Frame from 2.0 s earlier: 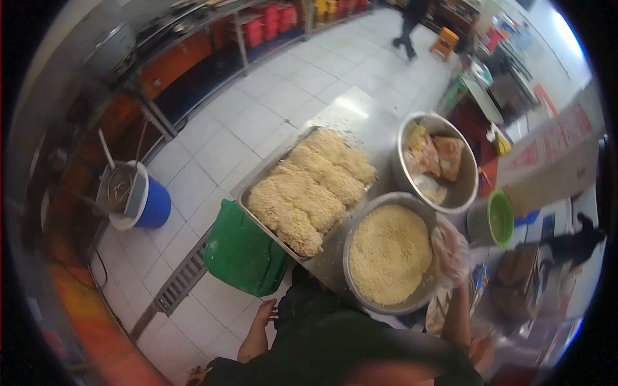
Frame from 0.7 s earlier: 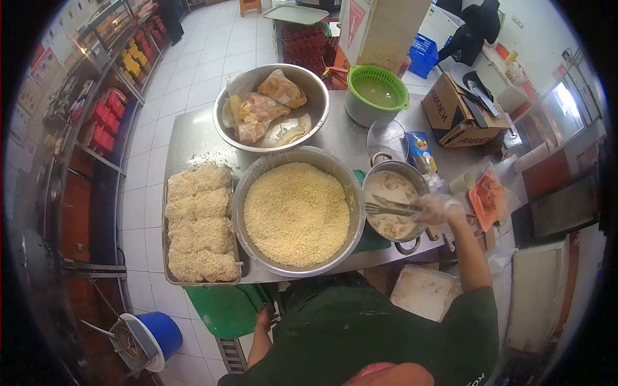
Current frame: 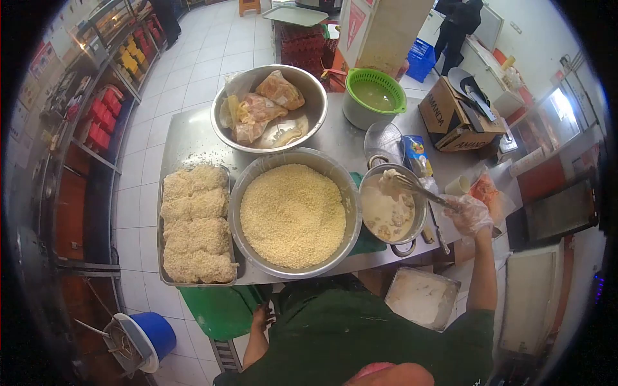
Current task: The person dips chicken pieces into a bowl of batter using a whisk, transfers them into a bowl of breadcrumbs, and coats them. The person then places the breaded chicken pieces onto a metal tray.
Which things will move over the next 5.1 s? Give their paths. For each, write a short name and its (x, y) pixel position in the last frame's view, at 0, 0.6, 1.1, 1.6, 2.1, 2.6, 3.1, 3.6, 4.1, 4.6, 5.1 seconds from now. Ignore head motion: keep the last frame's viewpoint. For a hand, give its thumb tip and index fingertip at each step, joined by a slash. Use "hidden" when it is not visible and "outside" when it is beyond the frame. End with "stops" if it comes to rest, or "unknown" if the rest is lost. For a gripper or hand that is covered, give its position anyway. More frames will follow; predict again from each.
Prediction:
metal tongs: (432, 196) (416, 199) (347, 245) (398, 210) (409, 217) stops
chicken piece: (390, 183) (387, 192) (295, 228) (296, 232) (296, 232) (296, 232) (291, 226) (285, 220) (275, 212) hidden hidden
left hand: (266, 302)/(265, 303) (268, 301)/(266, 300) (270, 299)/(272, 295) (266, 274)/(267, 270) (265, 268)/(267, 262) (265, 268)/(268, 263) (263, 269)/(266, 262) (265, 268)/(268, 264) (265, 268)/(268, 264) (261, 268)/(264, 267) (262, 268)/(264, 261)
right hand: (449, 213)/(447, 202) (441, 220)/(436, 207) (368, 260)/(364, 245) (406, 222)/(405, 207) (297, 192)/(303, 190) (280, 207)/(293, 204) (269, 225)/(270, 199) (270, 229)/(282, 205) (301, 248)/(302, 210) (260, 213)/(261, 190) (275, 222)/(283, 198)

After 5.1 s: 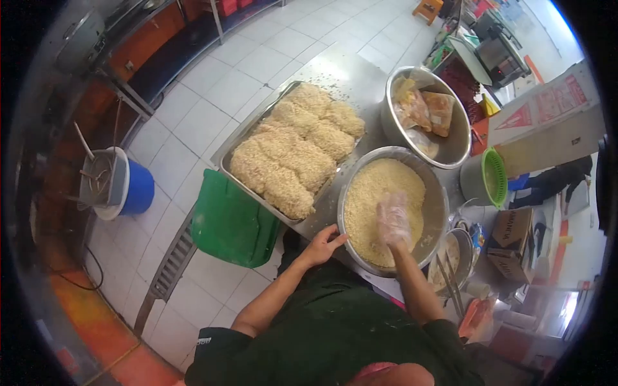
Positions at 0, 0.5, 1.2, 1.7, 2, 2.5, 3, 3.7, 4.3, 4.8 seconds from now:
metal tongs: (451, 283) (451, 283) hidden hidden hidden hidden hidden (465, 277) (479, 269) (485, 270)
chicken piece: hidden hidden (396, 197) (347, 176) (270, 159) (245, 164) (251, 165) stops
left hand: (346, 235)/(346, 229) (346, 236)/(346, 231) (333, 249)/(332, 238) (266, 265)/(266, 262) (259, 279)/(261, 278) (267, 304)/(271, 305) (259, 281)/(262, 280) (282, 254)/(282, 256) (293, 258)/(291, 259) (289, 253)/(289, 254)
right hand: (379, 206)/(396, 193) (381, 198)/(395, 187) (399, 198)/(401, 192) (351, 174)/(348, 162) (286, 162)/(270, 162) (233, 171)/(230, 148) (253, 177)/(242, 145) (453, 280)/(464, 272) (467, 281)/(470, 281) (473, 289)/(473, 285)

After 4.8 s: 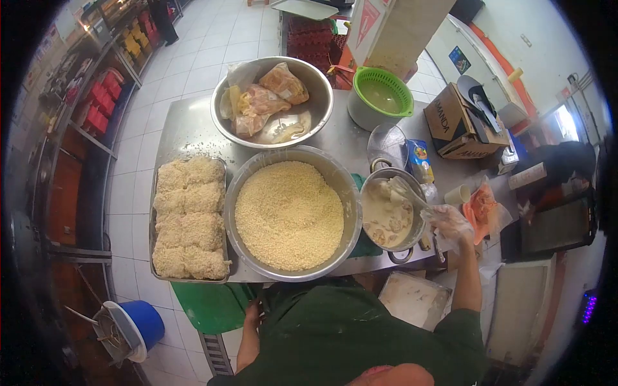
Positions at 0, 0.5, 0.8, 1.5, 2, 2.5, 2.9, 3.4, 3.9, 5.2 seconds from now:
metal tongs: (419, 201) (418, 213) (415, 204) (426, 209) (432, 206) (423, 200) (353, 245) (391, 236) stops
chicken piece: hidden (390, 203) (390, 199) (390, 194) (393, 191) (379, 186) (275, 223) stops
left hand: (258, 296)/(261, 295) (256, 293)/(260, 293) (256, 295)/(261, 295) (257, 293)/(261, 293) (258, 295)/(260, 295) (258, 293)/(261, 295) (258, 298)/(260, 296) (263, 288)/(264, 283) (264, 272)/(261, 264) (262, 273)/(264, 267)
right hand: (430, 219)/(429, 214) (431, 230)/(428, 222) (424, 217)/(426, 206) (444, 227)/(443, 221) (454, 225)/(453, 217) (447, 225)/(442, 210) (373, 258)/(369, 246) (339, 227)/(346, 199) (309, 237)/(311, 217) (292, 269)/(306, 240)

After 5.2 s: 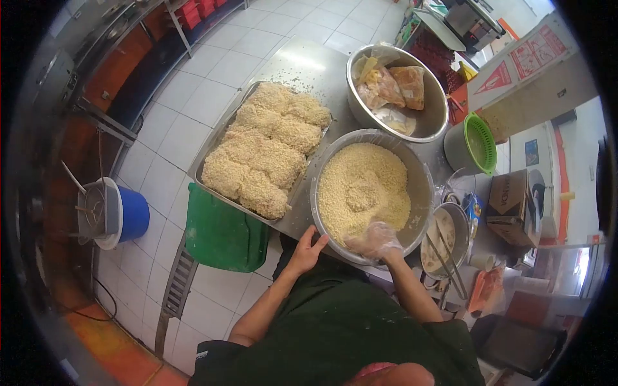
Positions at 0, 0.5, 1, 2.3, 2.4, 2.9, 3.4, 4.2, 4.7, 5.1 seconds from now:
metal tongs: (446, 259) (446, 259) (446, 259) hidden hidden hidden hidden (448, 249) (465, 251) (460, 244)
chicken piece: (361, 196) hidden hidden (332, 169) (308, 167) (258, 181) (254, 193) stops
left hand: (327, 235)/(327, 230) (324, 232)/(324, 229) (324, 231)/(322, 230) (275, 253)/(281, 245) (263, 257)/(267, 249) (252, 287)/(256, 285) (255, 284)/(258, 284) (265, 258)/(264, 258) (275, 244)/(273, 245) (268, 254)/(268, 259)
right hand: (352, 245)/(373, 226) (355, 183)/(371, 167) unknown

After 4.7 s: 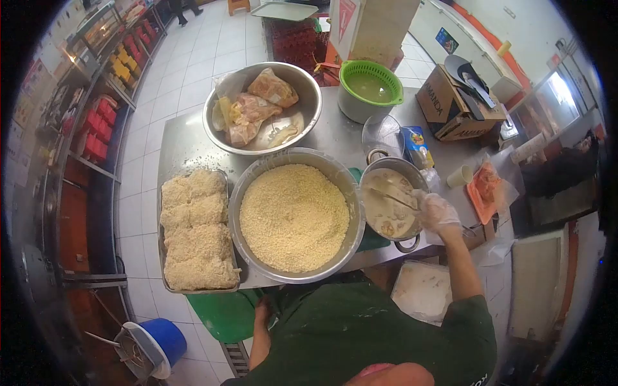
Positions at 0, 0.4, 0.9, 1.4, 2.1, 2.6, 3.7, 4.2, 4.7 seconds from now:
metal tongs: (410, 202) (409, 192) (424, 195) (420, 198) (376, 208) (388, 222) hidden (371, 237) (371, 237)
chicken piece: hidden hidden (384, 184) (384, 191) (340, 190) (295, 233) hidden hidden (296, 220)
left hand: (265, 295)/(267, 296) (269, 305)/(273, 308) (268, 300)/(271, 300) (269, 302)/(271, 301) (269, 300)/(270, 299) (275, 311)/(276, 312) (264, 270)/(265, 267) stops
right hand: (418, 213)/(420, 193) (413, 202)/(416, 192) (440, 213)/(434, 203) (445, 216)/(439, 200) (405, 220)/(397, 206) (412, 235)/(410, 219) (304, 209)/(308, 197) (275, 234)/(271, 213) (302, 232)/(302, 218)

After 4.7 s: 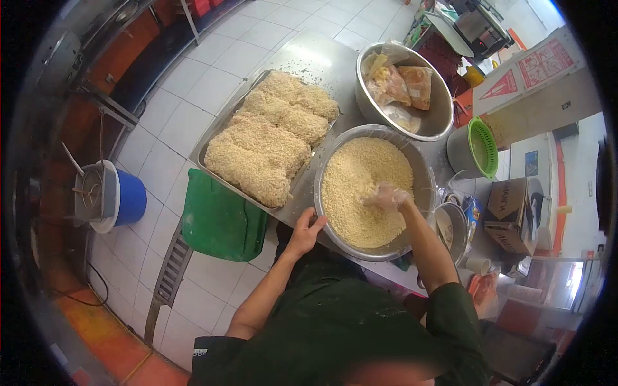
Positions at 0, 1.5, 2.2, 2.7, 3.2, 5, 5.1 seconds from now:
chicken piece: (369, 196) (373, 181) (360, 172) (365, 171) (369, 181) (250, 133) (250, 133)
left hand: (324, 216)/(324, 215) (325, 217)/(325, 215) (325, 218)/(323, 218) (325, 218)/(320, 219) (326, 220)/(325, 214) (251, 270)/(253, 272) (252, 264)/(255, 266)
right hand: (368, 209)/(371, 197) (369, 183)/(366, 186) (359, 218)/(381, 208) (357, 170)/(366, 161) (360, 185)/(370, 177) (265, 134)/(247, 121) (317, 138)/(310, 126)

